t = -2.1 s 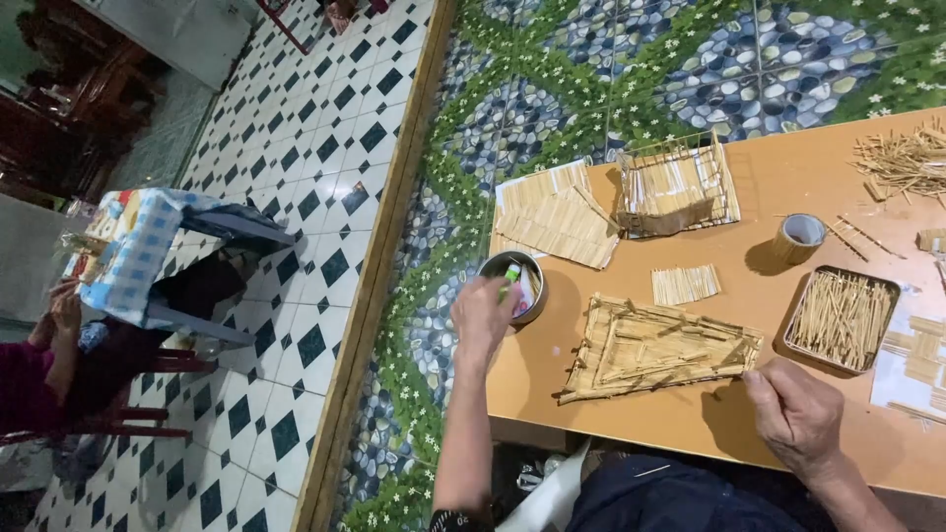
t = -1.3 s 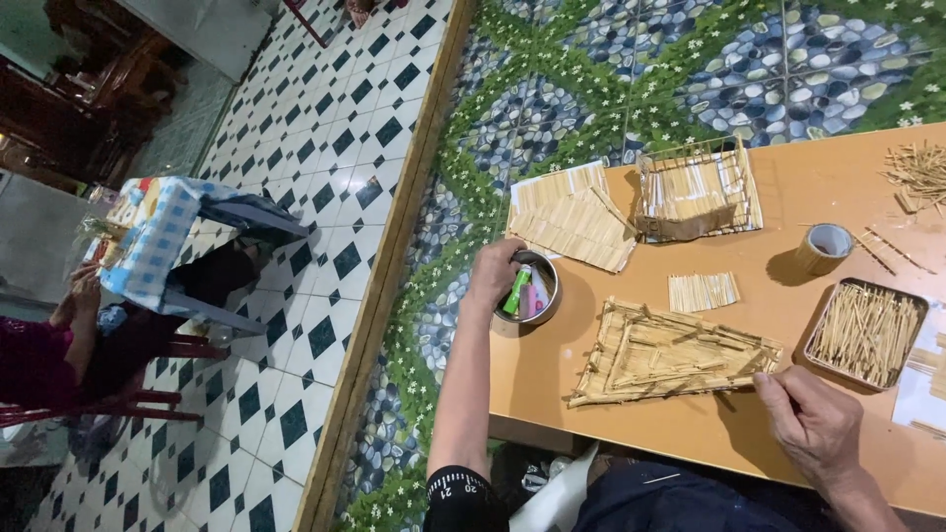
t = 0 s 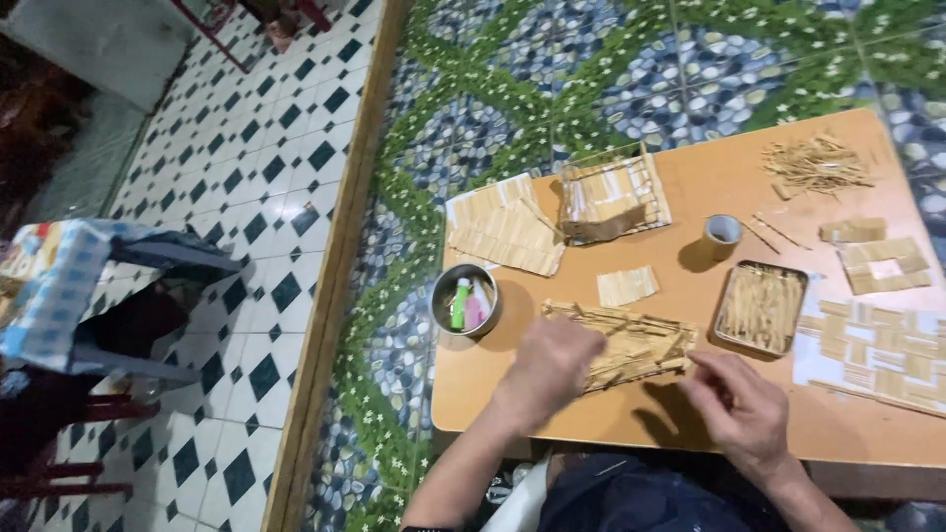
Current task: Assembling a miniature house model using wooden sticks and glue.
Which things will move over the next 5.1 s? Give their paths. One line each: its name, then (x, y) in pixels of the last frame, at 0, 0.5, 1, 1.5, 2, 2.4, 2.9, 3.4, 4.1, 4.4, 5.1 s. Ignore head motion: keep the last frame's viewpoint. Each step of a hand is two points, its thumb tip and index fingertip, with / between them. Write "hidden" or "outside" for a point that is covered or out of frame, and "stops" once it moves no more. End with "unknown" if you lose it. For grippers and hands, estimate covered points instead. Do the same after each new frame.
trapezoid stick base with posts: (621, 349) (621, 349) (620, 342) (617, 347) (611, 345) (607, 351) (597, 349) (613, 356) stops
stick-covered tube: (720, 238) (720, 238) (720, 238) (721, 239) (734, 344) (734, 392) (723, 390) (732, 389) (724, 371) stops
left hand: (574, 343)/(596, 350) (675, 392)/(677, 369) (621, 368)/(619, 354) (585, 359)/(582, 346) (596, 401)/(596, 374) (574, 390)/(573, 378) (578, 390)/(567, 379) (588, 404)/(583, 382) (540, 406)/(533, 399) (538, 410)/(533, 383) (527, 412)/(520, 370)
right hand: (686, 378)/(692, 357) (728, 373)/(729, 387) (731, 335)/(789, 292) (715, 252)/(731, 223) (711, 361)/(745, 327) (722, 406)/(752, 367) (710, 404)/(737, 365) (718, 402)/(746, 364) (713, 386)/(737, 351) stops

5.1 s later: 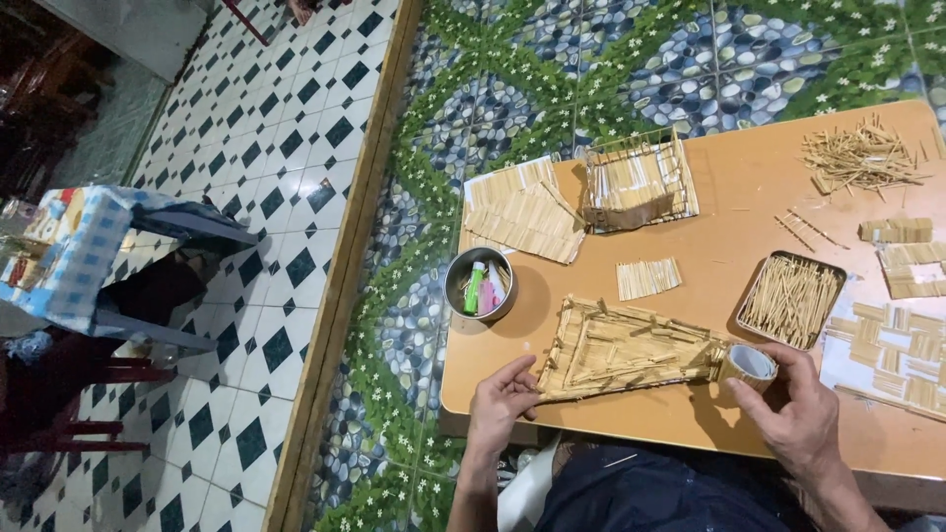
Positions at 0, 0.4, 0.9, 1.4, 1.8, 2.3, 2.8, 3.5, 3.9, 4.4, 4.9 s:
trapezoid stick base with posts: (624, 350) (618, 352) (618, 360) (626, 359) (626, 359) (626, 359) (626, 359) (624, 367) (669, 253) (649, 178) (664, 178)
stick-covered tube: (746, 369) (753, 350) (749, 360) (770, 361) (793, 385) (785, 397) (759, 382) hidden hidden hidden hidden
square stick house frame: (636, 182) (636, 182) (636, 182) (636, 182) (636, 182) (636, 182) (621, 165) (494, 208) (457, 322) (585, 373) (622, 365)
rectangular metal tin of sticks: (789, 301) (788, 284) (784, 277) stops
left hand: (539, 399)/(533, 356) (530, 399)/(526, 362) (537, 412)/(532, 371) (522, 381)/(527, 349) (564, 213)/(564, 234) (583, 188)/(588, 192) (566, 169)/(568, 186) (439, 224)/(448, 225) (401, 330)/(413, 324) (524, 366)/(536, 365) (574, 360)/(571, 350)
right hand: (733, 385)/(762, 352) (741, 363)/(768, 331) (741, 373)/(758, 345) (761, 371)/(791, 338) (789, 376)/(794, 338) (771, 393)/(766, 357) (733, 407)/(741, 357) (721, 373)/(717, 356) (776, 259)/(790, 245) (729, 162)/(739, 155) (765, 148)/(758, 161)

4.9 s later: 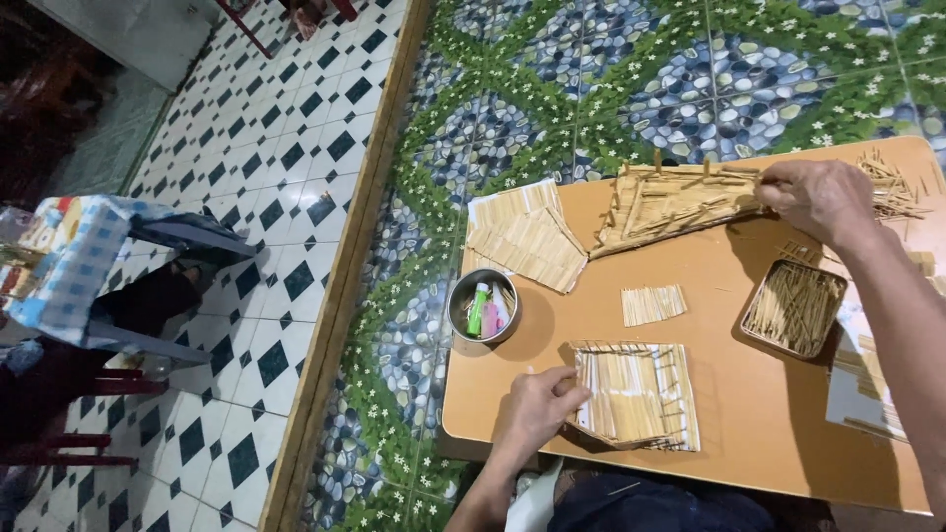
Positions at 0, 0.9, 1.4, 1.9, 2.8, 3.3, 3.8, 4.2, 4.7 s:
trapezoid stick base with posts: (673, 205) (674, 201) (672, 203) (679, 223) stops
stick-covered tube: hidden hidden hidden (776, 214) (791, 183) (802, 154) (803, 136) (791, 171) (789, 175)
pentagonal stick roof panel: (534, 248) (539, 250) (530, 209) (642, 160) (684, 185) (683, 159) (679, 138) (681, 174) (682, 175)
left hand: (584, 389)/(579, 377) (486, 249)/(483, 229) (490, 185)/(488, 180) (572, 158)/(567, 151) (608, 204)/(605, 186) (600, 180)/(601, 160) (593, 149)/(593, 129) (600, 202)/(606, 178) (602, 208)/(602, 185)
right hand: (772, 178)/(765, 190) (755, 187)/(765, 184) (754, 200)/(757, 176) (748, 177)/(755, 135) (754, 155)/(751, 150) (761, 126)/(755, 121) (763, 108)/(760, 102) (749, 142)/(746, 138) (750, 145)/(747, 142)

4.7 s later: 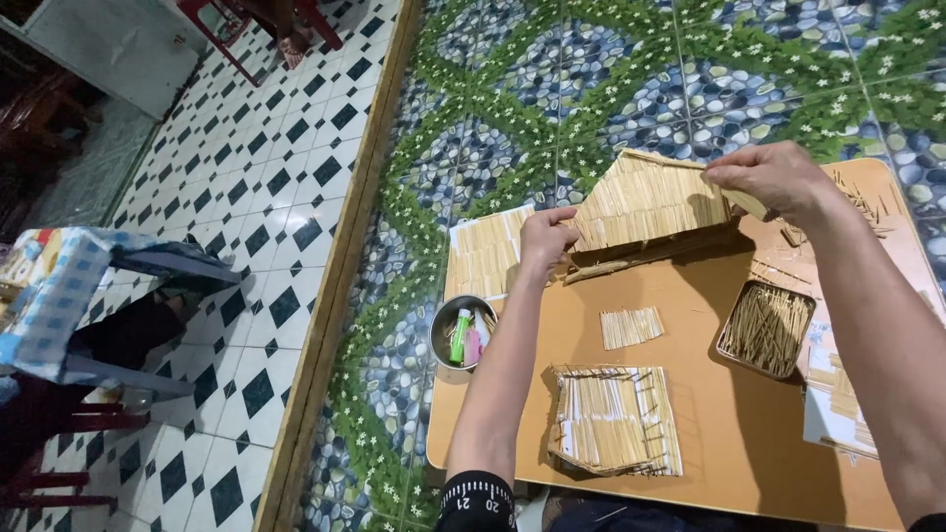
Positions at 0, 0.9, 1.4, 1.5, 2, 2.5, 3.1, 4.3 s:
stick-covered tube: (746, 202) (762, 210) (800, 283) (804, 299) hidden hidden hidden hidden
square stick panel on white paper: (488, 253) (488, 253) (497, 250) (502, 251) (513, 261) (500, 240) (480, 285) (577, 418)
left hand: (575, 235)/(574, 212) (543, 234)/(541, 211) (471, 276)/(449, 256) (464, 281)/(454, 278) (464, 273)/(460, 263) (457, 248)/(457, 230) (426, 299)/(416, 275) (520, 429)/(507, 397)
right hand: (708, 175)/(706, 171) (722, 179)/(726, 156) (761, 245)/(753, 227) (765, 264)/(753, 241) (752, 330)/(741, 304) (705, 426)/(683, 402) (720, 454)/(704, 417) outside

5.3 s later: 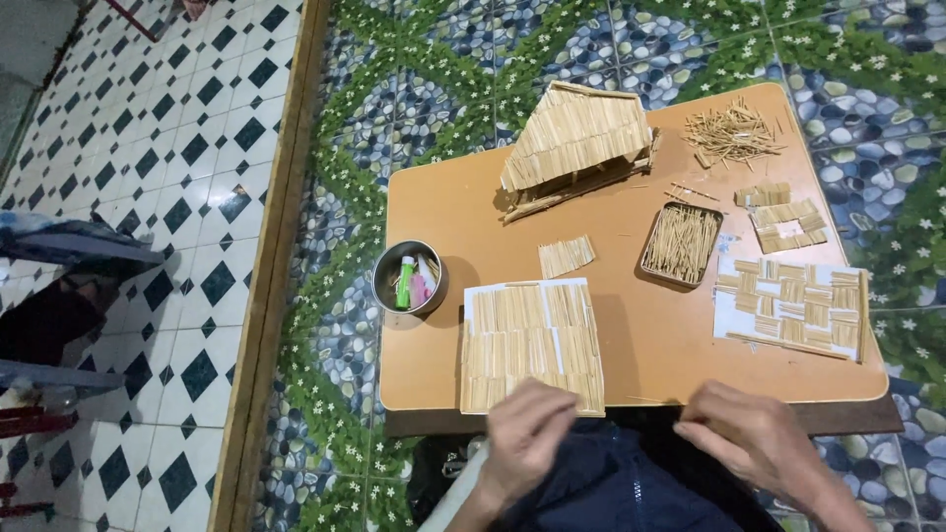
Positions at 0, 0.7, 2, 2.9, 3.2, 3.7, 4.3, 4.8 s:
stick-covered tube: hidden (577, 373) (553, 374) (553, 374) (553, 374) (547, 374) (547, 371) (552, 368)
left hand: (575, 407)/(582, 402) (588, 388)/(571, 335) (564, 384)/(546, 335) (563, 387)/(544, 336) (562, 386)/(545, 335) (556, 386)/(537, 337) (557, 383)/(539, 335) (563, 379)/(546, 331)
right hand: (677, 428)/(687, 427) (661, 440)/(660, 415) (685, 441)/(671, 421) (685, 443)/(679, 432) (691, 441)/(680, 432) (665, 405)/(675, 407) (666, 366)/(659, 360) (706, 242)/(698, 244)

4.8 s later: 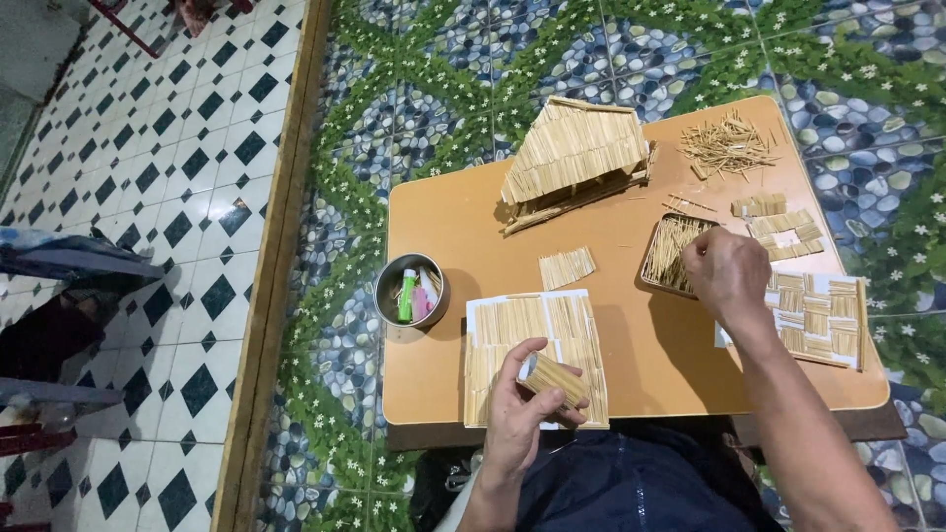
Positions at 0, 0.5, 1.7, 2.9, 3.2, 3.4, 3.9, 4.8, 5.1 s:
stick-covered tube: (553, 380) (548, 376) (533, 367) (529, 357) (529, 362) (527, 365) (487, 365) (446, 369) (443, 368)
rectangular metal tin of sticks: (676, 254) (678, 254) (645, 318) (645, 318) (645, 318) (640, 315) (648, 245) stops
left hand: (563, 391)/(546, 343) (558, 387)/(540, 337) (544, 376)/(526, 332) (541, 364)/(519, 324) (540, 371)/(518, 328) (538, 373)/(515, 330) (495, 369)/(468, 330) (449, 369)/(426, 341) (447, 367)/(429, 338)
right hand: (703, 252)/(695, 254) (727, 252)/(730, 278) (674, 225)/(673, 249) (867, 194)/(850, 200) (643, 376)/(687, 293) (631, 358)/(673, 295) (603, 315)/(622, 283) (584, 275)/(560, 266) (564, 285)/(585, 288)

